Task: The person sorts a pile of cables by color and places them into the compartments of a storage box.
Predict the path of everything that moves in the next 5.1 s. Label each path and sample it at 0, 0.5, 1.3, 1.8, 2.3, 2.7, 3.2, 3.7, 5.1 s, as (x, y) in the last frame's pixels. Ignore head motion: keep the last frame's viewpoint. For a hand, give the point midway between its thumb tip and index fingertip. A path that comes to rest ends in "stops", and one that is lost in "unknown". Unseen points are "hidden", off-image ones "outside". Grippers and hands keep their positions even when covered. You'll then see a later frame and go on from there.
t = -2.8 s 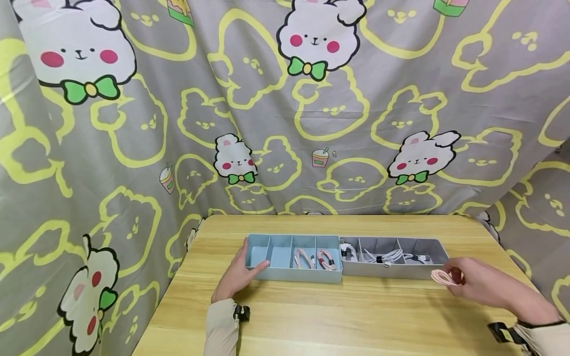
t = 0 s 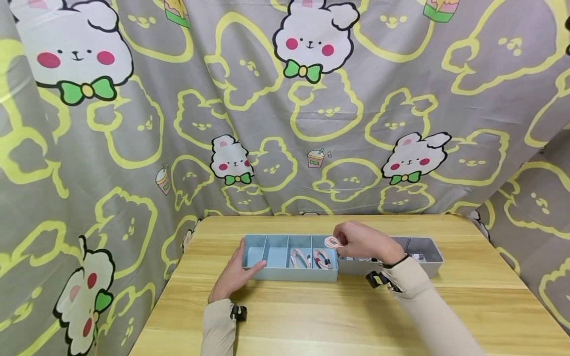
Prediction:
coiled pink cable: (333, 242) (320, 242) (305, 240) (295, 239) (288, 239) (282, 239) (278, 239) (274, 240) (275, 255)
right hand: (339, 249) (324, 248) (307, 246) (298, 246) (294, 247) (288, 247) (283, 247) (279, 248) (277, 248)

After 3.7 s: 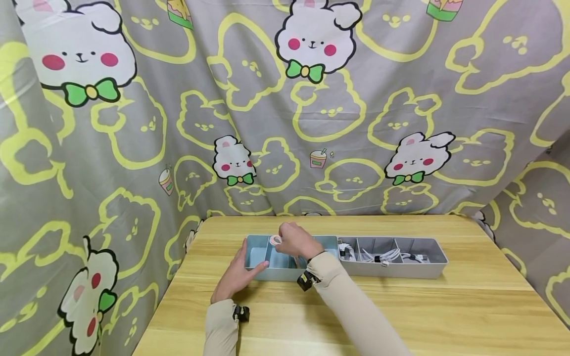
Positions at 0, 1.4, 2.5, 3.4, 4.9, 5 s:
coiled pink cable: (276, 240) (277, 256) stops
right hand: (281, 249) (280, 249) (291, 247) (310, 243) (386, 259) (392, 260)

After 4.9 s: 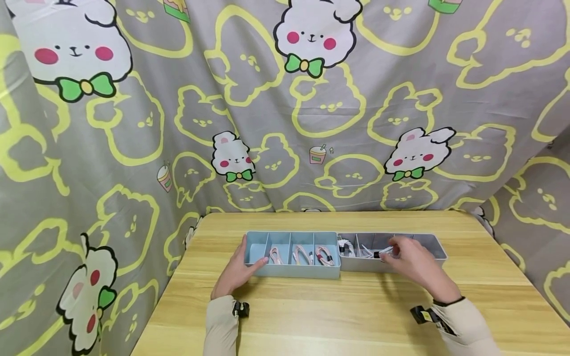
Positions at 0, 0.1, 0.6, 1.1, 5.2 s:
right hand: (386, 255) (392, 256) (424, 266) (459, 287) unknown

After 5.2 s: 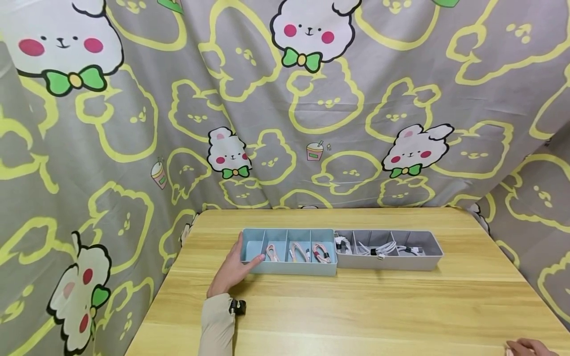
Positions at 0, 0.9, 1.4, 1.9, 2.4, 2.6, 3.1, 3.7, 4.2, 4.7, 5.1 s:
coiled pink cable: hidden hidden hidden hidden (466, 322) (463, 319) (455, 312) (442, 300) (430, 291) (419, 280) (405, 273)

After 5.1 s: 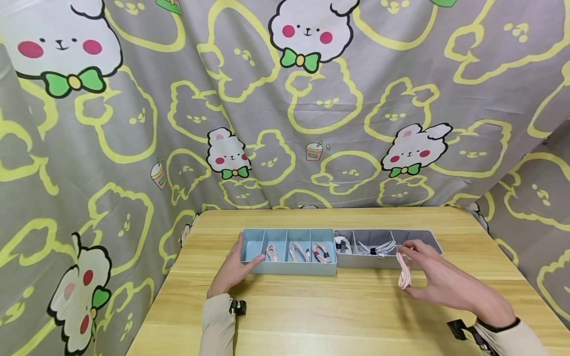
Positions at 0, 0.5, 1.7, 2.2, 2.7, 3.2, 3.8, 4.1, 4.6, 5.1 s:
coiled pink cable: (404, 272) (395, 269) (360, 254) (345, 251) (334, 248) (321, 245) (306, 243) (298, 243) (286, 240) (275, 240)
right hand: (401, 271) (392, 268) (356, 254) (341, 250) (328, 247) (316, 243) (301, 241) (294, 241) (281, 239) (271, 239)

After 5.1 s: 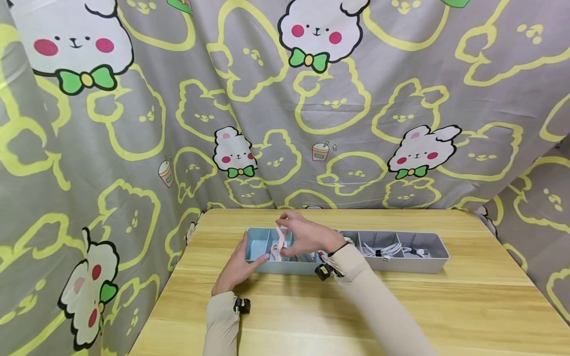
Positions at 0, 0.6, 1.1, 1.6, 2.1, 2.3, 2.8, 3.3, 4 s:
coiled pink cable: (281, 239) (273, 240) (269, 242) (263, 242) (259, 243) (258, 243) (257, 244) (256, 246) (257, 250)
right hand: (276, 238) (270, 239) (264, 241) (260, 242) (256, 240) stops

